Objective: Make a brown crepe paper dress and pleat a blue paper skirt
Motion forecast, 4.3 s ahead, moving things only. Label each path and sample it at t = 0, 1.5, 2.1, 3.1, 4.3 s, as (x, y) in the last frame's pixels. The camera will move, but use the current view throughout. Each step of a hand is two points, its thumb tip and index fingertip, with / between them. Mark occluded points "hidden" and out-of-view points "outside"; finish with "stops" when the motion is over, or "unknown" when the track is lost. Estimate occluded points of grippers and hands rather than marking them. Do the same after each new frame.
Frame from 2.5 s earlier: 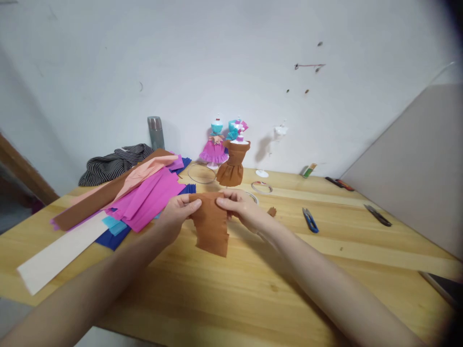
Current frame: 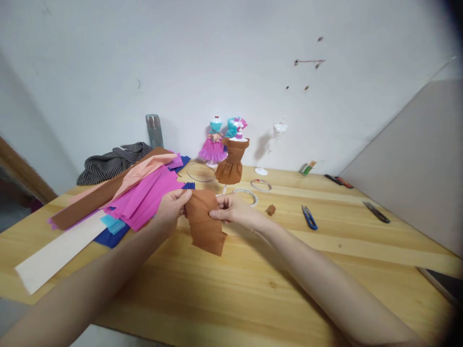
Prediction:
left hand: (195, 191)/(197, 199) (198, 202)/(195, 196) (207, 196)/(208, 196) (229, 183)/(221, 188) (231, 186)/(224, 189)
right hand: (207, 215)/(210, 218) (228, 191)/(234, 189) (236, 183)/(242, 189) stops

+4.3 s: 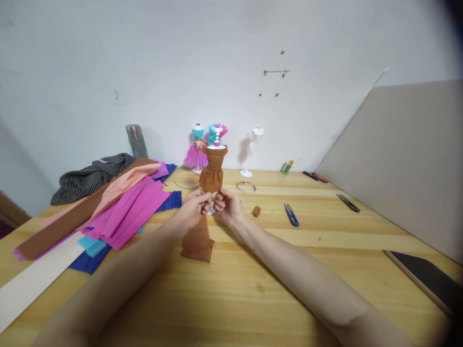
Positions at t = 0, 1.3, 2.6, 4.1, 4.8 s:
mini mannequin in brown paper dress: (213, 171) (214, 173) (200, 147) (203, 141) (211, 139)
left hand: (214, 193)/(208, 197) (214, 200)/(212, 200) (217, 188)/(222, 186) (211, 182)/(218, 184) (210, 180)/(215, 178)
right hand: (220, 189)/(225, 198) (209, 204)/(212, 209) (214, 195)/(222, 204) (208, 195)/(218, 205) (207, 194)/(213, 209)

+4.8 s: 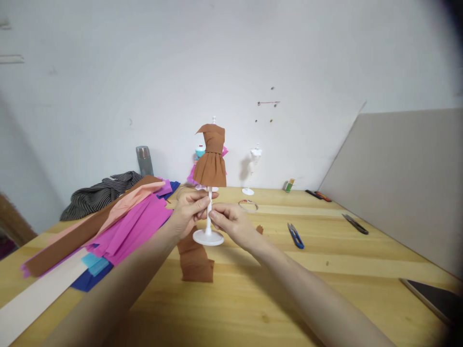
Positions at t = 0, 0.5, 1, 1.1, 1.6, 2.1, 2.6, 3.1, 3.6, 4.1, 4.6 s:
mini mannequin in brown paper dress: (212, 163) (208, 165) (205, 166) (204, 165) (213, 173) (214, 174) (216, 176) (218, 178) (215, 185) (213, 195) (215, 195)
left hand: (210, 199)/(215, 198) (216, 199)/(210, 204) (216, 199)/(206, 202) (215, 199)/(205, 201) (220, 204)/(212, 207) (220, 205)/(213, 206) (220, 208)/(215, 208) (221, 209)/(216, 208) (220, 211)/(214, 210) (216, 217)/(210, 217) (218, 218)/(212, 219)
right hand: (208, 212)/(214, 227) (209, 211)/(216, 228) (215, 205)/(216, 208) (220, 202)/(218, 201) (229, 198)/(227, 203) (228, 198)/(225, 201) (227, 194)/(234, 212) (229, 194)/(237, 213) (225, 201)/(232, 217) (222, 211)/(226, 222) (225, 212)/(225, 223)

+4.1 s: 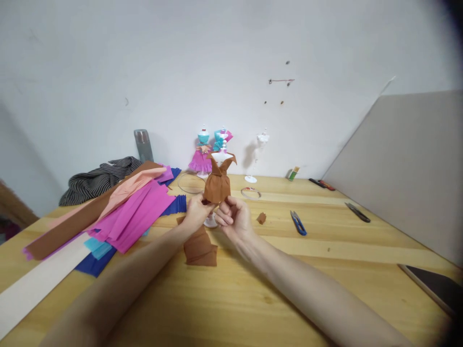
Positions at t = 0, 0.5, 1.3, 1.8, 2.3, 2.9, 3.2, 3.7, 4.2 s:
left hand: (220, 204)/(214, 204) (222, 205)/(216, 206) (222, 208)/(216, 204) (227, 205)/(222, 212) (226, 200)/(220, 205) (229, 201)/(220, 208) (229, 202)/(220, 209) (229, 202)/(217, 210) (224, 207)/(219, 208)

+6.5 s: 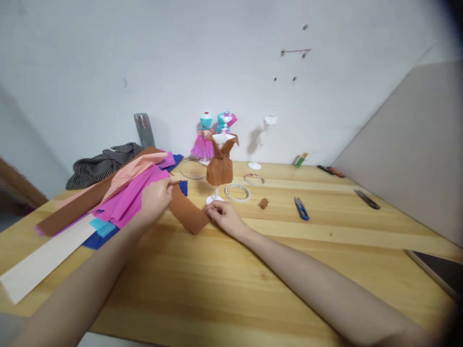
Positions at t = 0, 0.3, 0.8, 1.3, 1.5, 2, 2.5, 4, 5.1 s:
brown crepe paper piece: (189, 213) (182, 208) (188, 211) (185, 219) (199, 230) (199, 228) (197, 218) (199, 222) (199, 222)
left hand: (172, 185)/(176, 183) (164, 183)/(165, 181) (190, 200)/(189, 201) (213, 236)/(208, 243) (193, 209)/(190, 214) (179, 204)/(178, 207) (179, 194)/(175, 198) (189, 190)/(183, 201) (190, 196)/(187, 204)
right hand: (207, 211)/(207, 215) (205, 217)/(209, 226) (223, 193)/(218, 205) (218, 198)/(215, 209) (217, 200)/(214, 210) (214, 201)/(213, 212) (209, 211)/(217, 221) (222, 191)/(219, 192) (226, 189)/(231, 200)

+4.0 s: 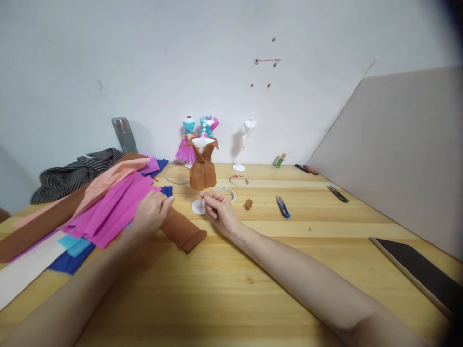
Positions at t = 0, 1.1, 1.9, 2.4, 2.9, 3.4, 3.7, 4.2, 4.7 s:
brown crepe paper piece: (182, 229) (182, 229) (182, 229) (174, 229) (179, 231) (189, 237) (189, 235) (180, 229) (178, 229)
left hand: (172, 197)/(167, 210) (173, 203)/(171, 212) (174, 203)/(166, 212) (158, 209)/(152, 210) (160, 207)/(159, 209) (183, 223)/(184, 224) (182, 219)/(180, 224) (162, 207)/(159, 213) (159, 202)/(159, 199)
right hand: (205, 196)/(202, 198) (210, 194)/(216, 205) (205, 198)/(210, 210) (188, 233)/(195, 239) (193, 217)/(195, 224) (191, 217)/(192, 222) (192, 215)/(194, 222) (204, 203)/(206, 201) (204, 205)/(203, 193)

